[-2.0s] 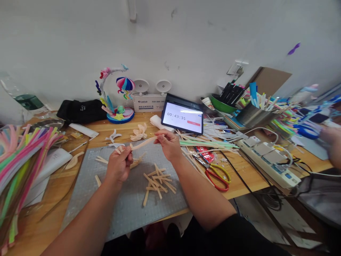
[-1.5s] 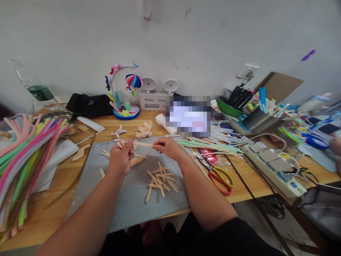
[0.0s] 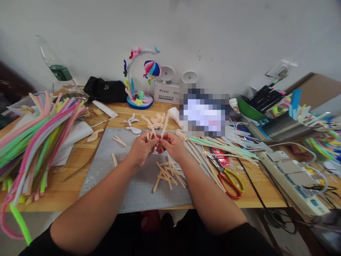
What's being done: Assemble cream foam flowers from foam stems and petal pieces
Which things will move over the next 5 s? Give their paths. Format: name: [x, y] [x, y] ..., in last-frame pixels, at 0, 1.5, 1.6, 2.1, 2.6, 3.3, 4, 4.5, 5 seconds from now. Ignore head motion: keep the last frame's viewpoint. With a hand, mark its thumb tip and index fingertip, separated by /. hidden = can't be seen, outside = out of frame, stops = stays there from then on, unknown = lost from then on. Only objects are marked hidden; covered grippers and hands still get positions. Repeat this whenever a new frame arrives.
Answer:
long cream pipe-cleaner stem assembly: [159, 136] [156, 142] [156, 141] [156, 138] [149, 136] [148, 136] [154, 137] [156, 138] [155, 140]
right hand: [158, 139]/[160, 141] [162, 141]/[163, 134] [161, 141]/[162, 134] [161, 140]/[163, 133] [157, 147]/[153, 144] [153, 149]/[152, 152] [163, 140]/[165, 139] [161, 140]/[161, 140] [155, 152]/[155, 153]

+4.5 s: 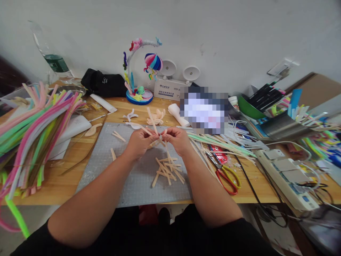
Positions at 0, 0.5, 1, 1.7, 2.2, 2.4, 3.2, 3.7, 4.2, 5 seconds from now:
long cream pipe-cleaner stem assembly: [156, 134] [155, 136] [151, 133] [149, 133] [144, 129] [144, 130] [148, 129] [158, 134] [162, 138] [164, 140]
short cream pipe-cleaner piece: hidden hidden hidden hidden hidden hidden [166, 148] [168, 132] [171, 131] [168, 142]
left hand: [160, 135]/[157, 137] [155, 132]/[153, 132] [153, 131]/[150, 132] [157, 136]/[154, 138] [154, 131]/[151, 134] [151, 129]/[149, 133] [154, 131]/[149, 132] [162, 141]/[156, 142] [162, 144]/[158, 146] [165, 145]/[160, 146]
right hand: [161, 136]/[161, 136] [155, 148]/[155, 149] [159, 144]/[161, 148] [159, 138]/[159, 140] [158, 137]/[160, 138] [158, 138]/[160, 140] [168, 152]/[164, 149] [177, 126]/[179, 123] [182, 124]/[184, 123] [167, 135]/[169, 128]

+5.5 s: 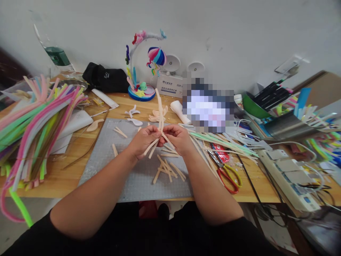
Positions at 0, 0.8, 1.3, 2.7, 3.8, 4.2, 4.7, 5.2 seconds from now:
long cream pipe-cleaner stem assembly: [161, 130] [160, 133] [155, 132] [153, 129] [158, 133] [159, 133] [161, 131] [161, 130]
short cream pipe-cleaner piece: [170, 151] [170, 151] [170, 151] [170, 151] [170, 149] [170, 128] [163, 132] [161, 133]
left hand: [164, 133]/[159, 134] [162, 136]/[158, 134] [157, 129]/[154, 127] [156, 127]/[151, 128] [159, 132]/[154, 131] [162, 134]/[156, 133] [162, 134]/[155, 134] [164, 133]/[159, 132]
right hand: [162, 135]/[163, 131] [159, 141]/[161, 139] [161, 140]/[160, 137] [161, 140]/[160, 138] [173, 149]/[173, 150] [172, 133]/[170, 128] [166, 133]/[166, 131] [166, 135]/[161, 127]

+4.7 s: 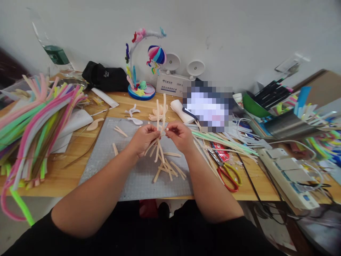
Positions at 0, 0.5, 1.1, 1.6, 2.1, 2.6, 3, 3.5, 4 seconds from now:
long cream pipe-cleaner stem assembly: [161, 130] [162, 129] [159, 128] [156, 128] [147, 128] [150, 131] [152, 132] [153, 130] [156, 129]
left hand: [163, 133]/[156, 133] [164, 132]/[159, 131] [161, 129]/[156, 130] [161, 128]/[156, 130] [143, 118]/[143, 122] [149, 121]/[149, 126] [152, 123]/[151, 127] [154, 124]/[151, 128] [160, 128]/[156, 130]
right hand: [167, 131]/[167, 130] [166, 134]/[162, 126] [166, 135]/[159, 132] [161, 138]/[155, 138] [162, 137]/[158, 136] [163, 131]/[161, 130] [152, 135]/[155, 140] [162, 130]/[159, 134] [156, 135]/[155, 140]

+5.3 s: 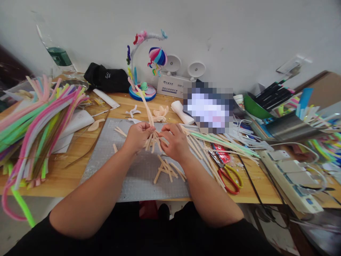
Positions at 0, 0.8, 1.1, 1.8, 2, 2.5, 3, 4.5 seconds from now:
left hand: [157, 128]/[153, 131] [158, 129]/[155, 131] [160, 132]/[156, 135] [158, 131]/[155, 133] [159, 131]/[155, 133] [157, 130]/[154, 132] [158, 132]/[156, 135] [160, 133]/[158, 136]
right hand: [163, 139]/[158, 138] [156, 140]/[159, 142] [159, 139]/[162, 141] [159, 138]/[160, 140] [160, 138]/[161, 139] [155, 141]/[159, 140] [160, 136]/[161, 140] [159, 144]/[158, 145]

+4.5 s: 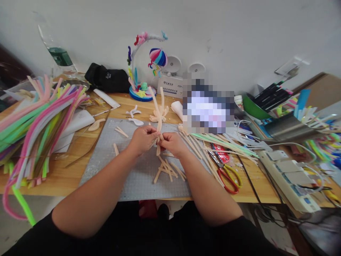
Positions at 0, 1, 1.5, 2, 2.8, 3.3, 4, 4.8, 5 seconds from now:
long cream pipe-cleaner stem assembly: [159, 129] [156, 127] [154, 126] [156, 127] [165, 134] [164, 134] [164, 138] [165, 145] [166, 141]
left hand: [160, 133]/[159, 136] [161, 129]/[158, 132] [158, 128]/[152, 132] [159, 128]/[161, 128] [168, 137]/[166, 144] [166, 136]/[163, 141] [163, 136]/[161, 143] [165, 147]/[165, 153] [165, 141]/[164, 147]
right hand: [159, 144]/[158, 144] [154, 135]/[154, 144] [151, 137]/[151, 143] [154, 137]/[154, 144] [165, 131]/[166, 134] [166, 132]/[166, 134] [166, 139]/[157, 137] [166, 147]/[164, 148] [167, 142]/[165, 142]

